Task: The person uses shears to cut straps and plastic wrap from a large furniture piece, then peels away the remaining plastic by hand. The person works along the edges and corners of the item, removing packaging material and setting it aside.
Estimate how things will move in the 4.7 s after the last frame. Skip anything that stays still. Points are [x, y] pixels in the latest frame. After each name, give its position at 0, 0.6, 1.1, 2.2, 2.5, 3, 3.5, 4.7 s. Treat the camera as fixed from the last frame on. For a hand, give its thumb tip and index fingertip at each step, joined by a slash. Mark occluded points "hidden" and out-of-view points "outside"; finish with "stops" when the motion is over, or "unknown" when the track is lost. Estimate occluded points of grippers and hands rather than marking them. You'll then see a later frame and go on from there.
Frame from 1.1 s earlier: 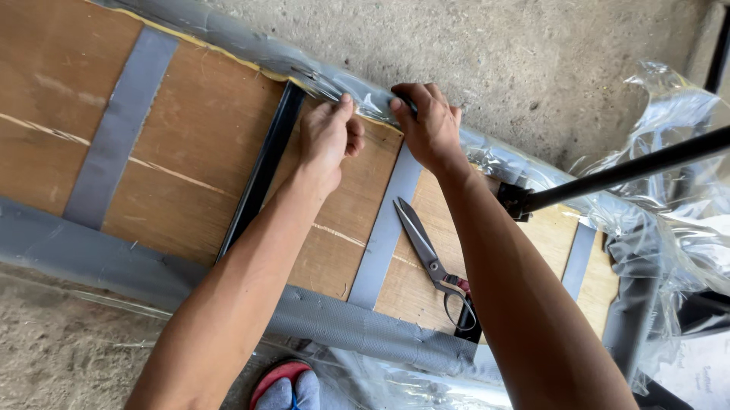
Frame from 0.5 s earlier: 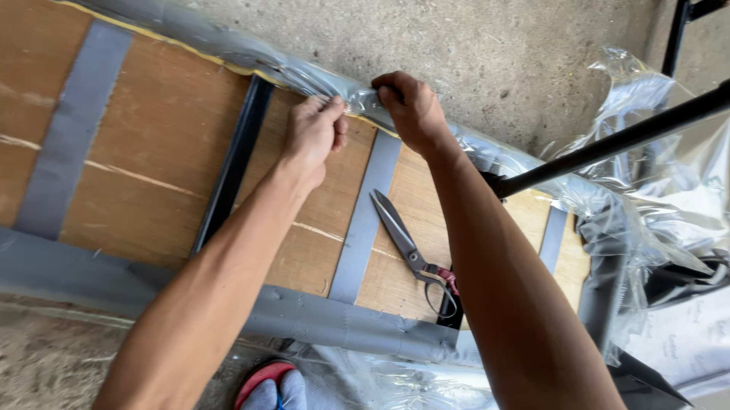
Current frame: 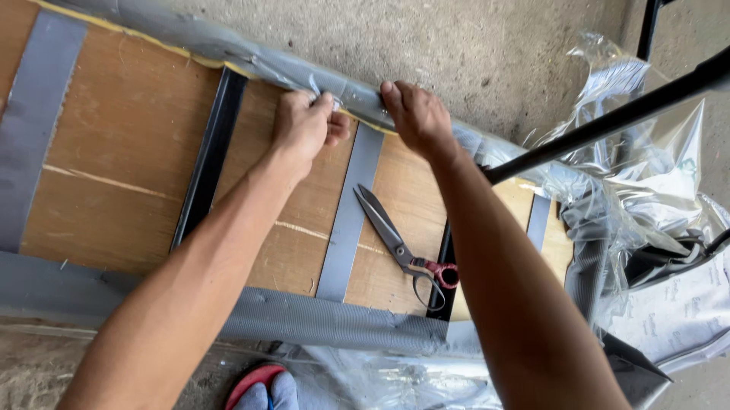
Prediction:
clear plastic wrap: [356, 98] [364, 100] [364, 101] [371, 103] [370, 106] [372, 109] [385, 109] [383, 101]
left hand: [330, 92]/[340, 105] [348, 98]/[344, 114] [340, 93]/[346, 117] [349, 102]/[343, 101] [354, 103]/[352, 109] [355, 93]/[361, 123] [377, 108]/[370, 130] [387, 119]/[393, 134]
right hand: [383, 79]/[387, 103] [383, 80]/[386, 101] [385, 77]/[382, 92] [391, 74]/[387, 85] [386, 76]/[385, 86] [378, 83]/[382, 93] [403, 68]/[381, 85] [396, 77]/[378, 88]

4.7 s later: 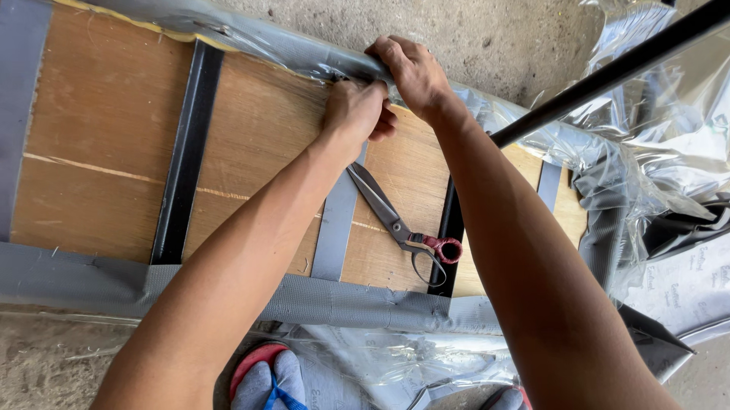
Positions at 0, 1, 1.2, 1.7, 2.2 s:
clear plastic wrap: [374, 68] [412, 71] [422, 57] [421, 54] [365, 44]
left hand: [380, 88]/[388, 104] [396, 27]/[403, 60] [395, 5]/[402, 31] [403, 51]/[401, 58] [236, 52]/[235, 69]
right hand: [386, 40]/[370, 55] outside/[401, 13] outside/[453, 27] [400, 101]/[409, 54] [349, 53]/[360, 34]

